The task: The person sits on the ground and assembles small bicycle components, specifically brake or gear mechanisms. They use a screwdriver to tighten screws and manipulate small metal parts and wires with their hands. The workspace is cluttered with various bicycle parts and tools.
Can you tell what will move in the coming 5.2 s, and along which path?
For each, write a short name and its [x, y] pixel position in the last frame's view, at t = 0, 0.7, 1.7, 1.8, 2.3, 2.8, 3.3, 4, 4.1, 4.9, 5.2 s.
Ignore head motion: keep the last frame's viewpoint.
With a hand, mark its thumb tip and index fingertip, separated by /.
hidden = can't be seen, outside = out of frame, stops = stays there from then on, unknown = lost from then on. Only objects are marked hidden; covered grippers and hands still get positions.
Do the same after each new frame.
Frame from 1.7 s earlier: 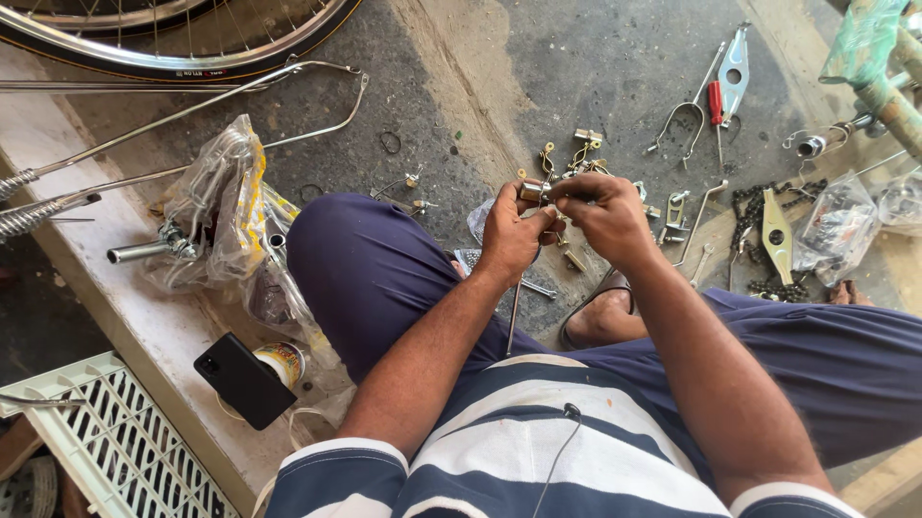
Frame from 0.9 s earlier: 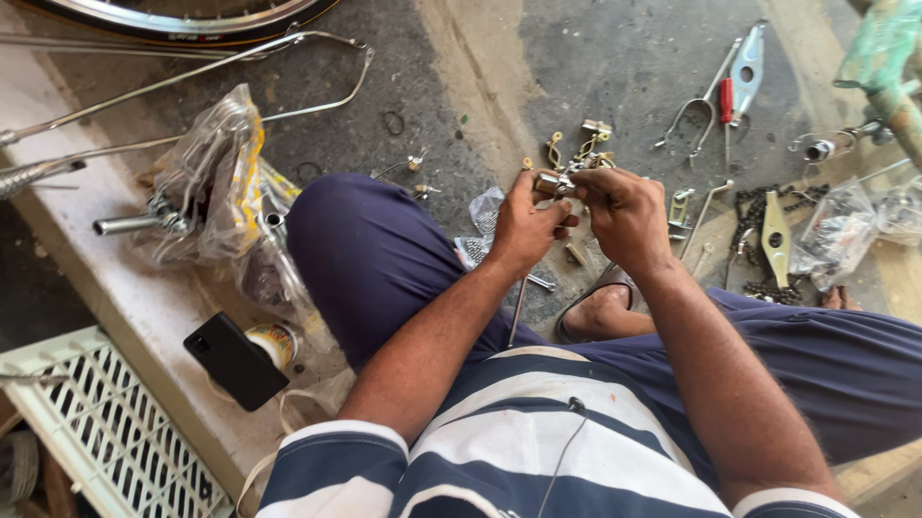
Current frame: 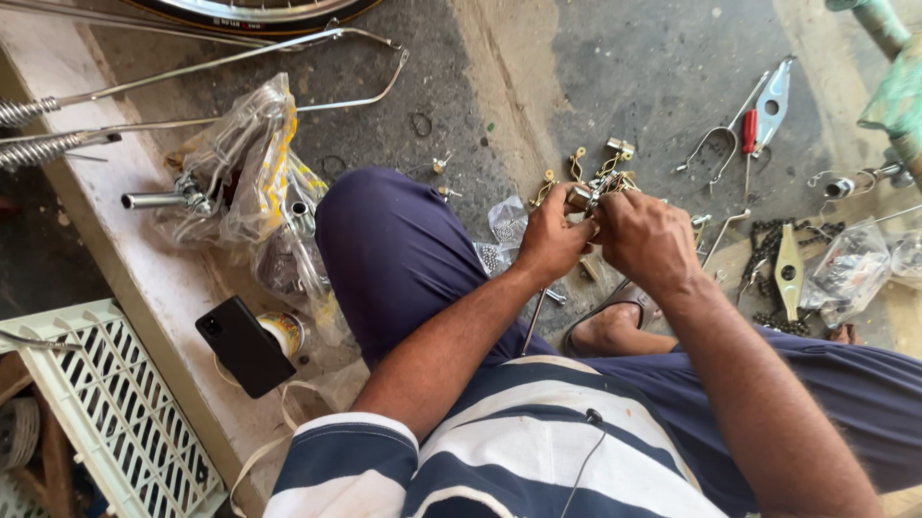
small steel spanner: [550, 294] [550, 294] [550, 294] [550, 294] [550, 294] [550, 294] [545, 299] [596, 183] [593, 182] [616, 202] [599, 197]
left hand: [595, 221]/[585, 189] [597, 213]/[586, 192] [601, 219]/[594, 189] [599, 220]/[591, 188] [589, 229]/[583, 189] [576, 214]/[566, 191] [536, 171]/[581, 186] [561, 174]/[592, 198] [561, 174]/[592, 198] [572, 176]/[602, 205] [581, 184]/[593, 210]
right hand: [600, 216]/[609, 211] [597, 201]/[615, 218] [605, 202]/[622, 209] [603, 205]/[618, 217] [608, 210]/[615, 202] [598, 212]/[597, 223] [538, 296]/[536, 297] [611, 196]/[587, 180] [606, 199]/[584, 179] [643, 205]/[634, 195] [617, 196]/[607, 184]

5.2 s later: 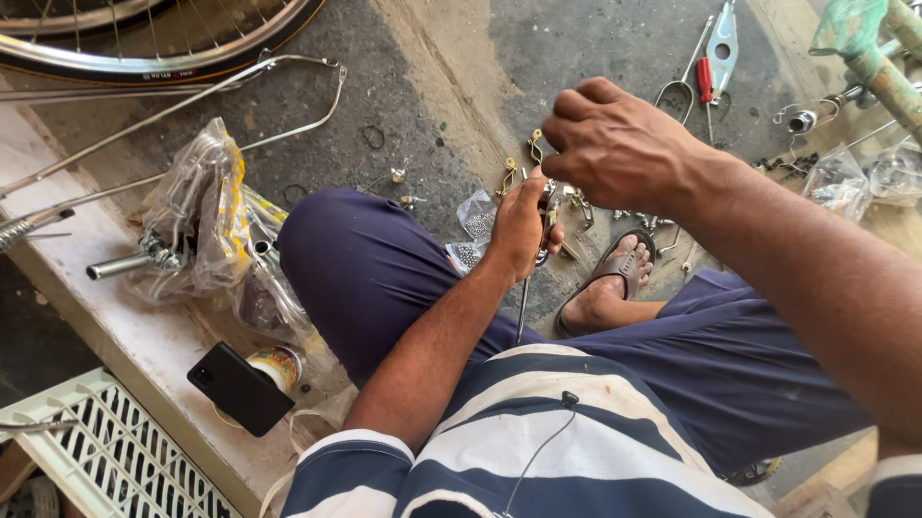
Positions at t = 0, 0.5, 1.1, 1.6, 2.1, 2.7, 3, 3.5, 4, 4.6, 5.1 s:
small steel spanner: [552, 184] [557, 161] [574, 164] [520, 168] [535, 168] [553, 168] [566, 180] [583, 198] [586, 202] [589, 208] [544, 182]
left hand: [538, 169]/[555, 192] [535, 170]/[564, 189] [537, 172]/[566, 187] [539, 174]/[558, 200] [548, 172]/[575, 189] [550, 172]/[571, 198] [546, 175]/[566, 200] [546, 176]/[578, 190] [555, 182]/[569, 210] [550, 179]/[575, 202] [547, 177]/[567, 206]
right hand: [570, 180]/[559, 169] [592, 188]/[594, 173] [588, 187]/[594, 169] [566, 192]/[557, 179] [579, 192]/[590, 199] [598, 189]/[588, 172] [585, 190]/[584, 175] [591, 207]/[607, 202] [585, 199]/[584, 188] [583, 213]/[579, 232] [581, 201]/[580, 189]

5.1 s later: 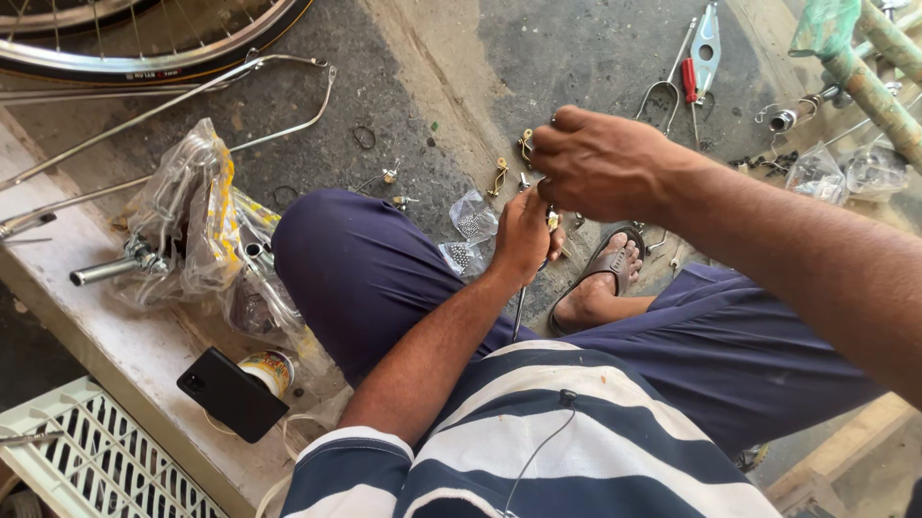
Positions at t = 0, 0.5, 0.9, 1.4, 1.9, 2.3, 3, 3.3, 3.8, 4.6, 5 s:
chrome brake stirrup with rod: [534, 253] [539, 255] [535, 255] [535, 255] [534, 247] [534, 252] [493, 243] [514, 234] [516, 217] [527, 225] [520, 236]
small steel spanner: [543, 183] [560, 193] [572, 201] [586, 209] [584, 195] [638, 167] [557, 203] [529, 252] stops
brake pad in metal holder: [569, 119] [569, 119] [569, 119] [569, 119] [569, 119] [569, 119] [569, 119] [569, 119] [574, 111] [552, 188] [554, 205]
left hand: [539, 181]/[558, 208] [565, 203]/[568, 222] [550, 187]/[563, 214] [544, 185]/[562, 210] [539, 177]/[559, 204] [526, 170]/[548, 204] [493, 182]/[506, 192] [516, 176]/[525, 184] [530, 177]/[528, 178] [546, 168]/[546, 175] [552, 176]/[549, 190]
right hand: [574, 203]/[572, 191] [569, 214]/[556, 204] [569, 208]/[570, 191] [565, 211]/[592, 207] [565, 202]/[580, 211] [608, 175]/[598, 204] [555, 211]/[547, 226] [528, 259]/[536, 260] [574, 126]/[571, 109] [560, 177]/[550, 182] [571, 193]/[563, 186]

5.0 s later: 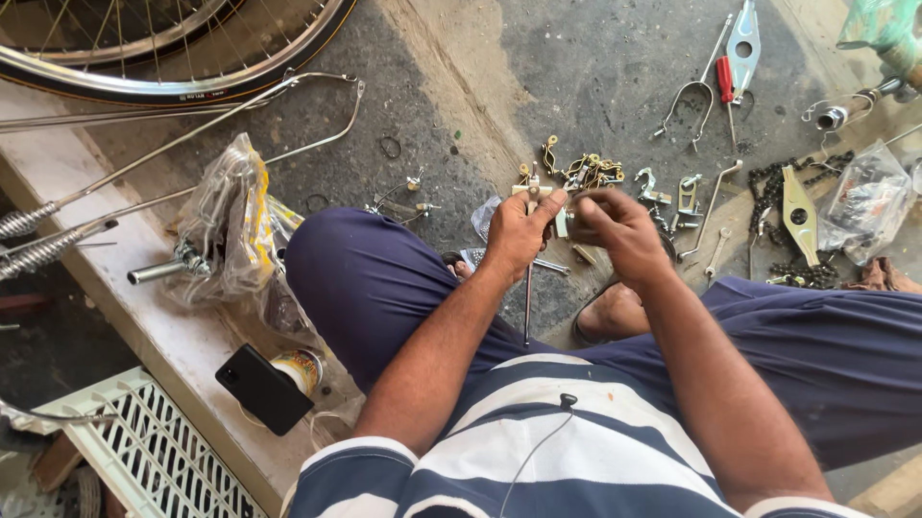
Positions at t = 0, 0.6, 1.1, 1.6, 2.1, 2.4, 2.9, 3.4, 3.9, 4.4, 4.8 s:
chrome brake stirrup with rod: [530, 253] [530, 258] [533, 253] [540, 237] [544, 241] [546, 253] [541, 262] stops
brake pad in metal holder: [563, 223] [562, 228] [567, 225] [588, 196] [603, 187] [567, 189] [557, 198] stops
left hand: [562, 194]/[561, 206] [564, 201]/[556, 210] [565, 199]/[558, 205] [583, 204]/[576, 196] [557, 188]/[569, 188] [569, 205]/[572, 206] [562, 216]/[545, 189] [560, 221]/[539, 193] [568, 225]/[545, 195] stops
right hand: [582, 211]/[575, 203] [573, 217]/[569, 217] [584, 213]/[580, 206] [603, 194]/[596, 191] [609, 200]/[593, 188] [584, 192]/[579, 181] [596, 199]/[583, 190] [608, 206]/[596, 195] [571, 204]/[560, 197] [568, 207]/[563, 199] [576, 199]/[577, 192]

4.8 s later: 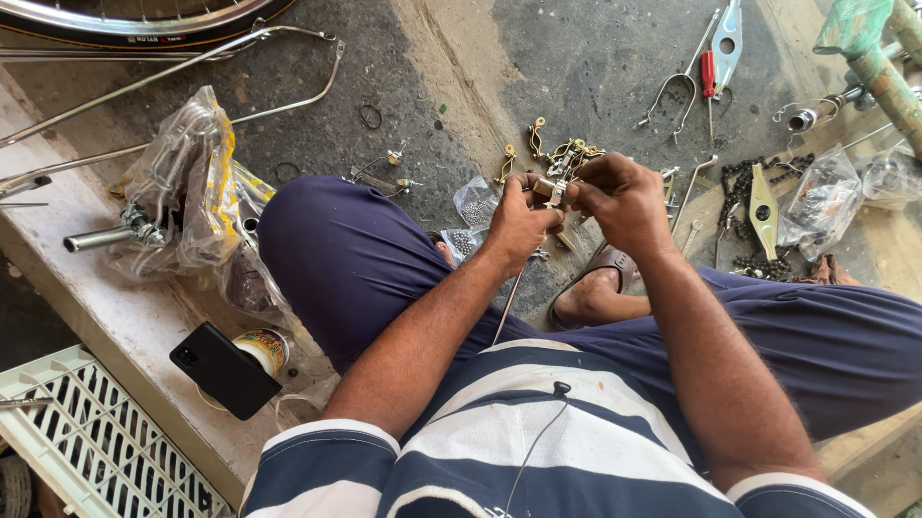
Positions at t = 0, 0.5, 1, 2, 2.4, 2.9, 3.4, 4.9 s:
chrome brake stirrup with rod: [530, 249] [531, 250] [530, 251] [530, 247] [532, 246] [533, 248] [533, 249] [530, 222]
brake pad in metal holder: [547, 189] [547, 190] [547, 191] [550, 187] [551, 187] [550, 189] [551, 189] [544, 170]
left hand: [559, 213]/[542, 183] [564, 213]/[548, 182] [565, 213]/[548, 182] [567, 222]/[548, 176] [566, 226]/[547, 175] [568, 231]/[555, 180] [566, 228]/[552, 175] [508, 140]/[542, 156]
right hand: [572, 185]/[573, 178] [566, 191]/[566, 186] [563, 197]/[570, 191] [560, 190]/[581, 202] [564, 192]/[581, 196] [553, 190]/[579, 193] [565, 192]/[586, 204] [524, 255]/[518, 239]

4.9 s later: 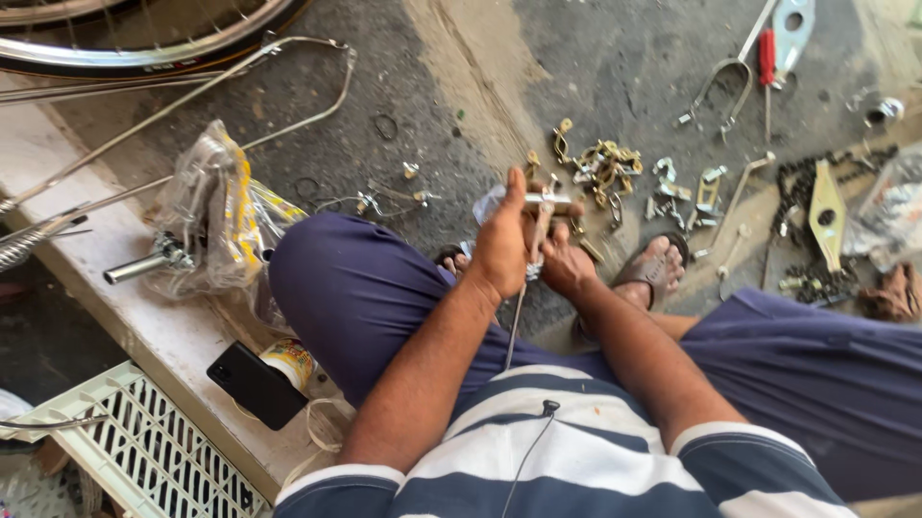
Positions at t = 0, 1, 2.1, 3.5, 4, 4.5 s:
chrome brake stirrup with rod: [533, 259] [533, 269] [547, 288] [545, 282] stops
small steel spanner: [550, 269] [568, 192] [610, 220] [580, 224] [598, 238] [580, 225]
brake pad in metal holder: [549, 203] [560, 211] [581, 241] [570, 241] stops
left hand: [509, 172]/[548, 185] [533, 172]/[569, 193] [572, 216]/[601, 225] [562, 214]/[579, 238] [551, 212]/[571, 228] [563, 217]/[576, 236]
right hand: [541, 256]/[535, 239] [570, 201]/[540, 197] [633, 170]/[632, 192] [576, 249]/[606, 223] [587, 258]/[610, 245] [574, 248]/[613, 227]

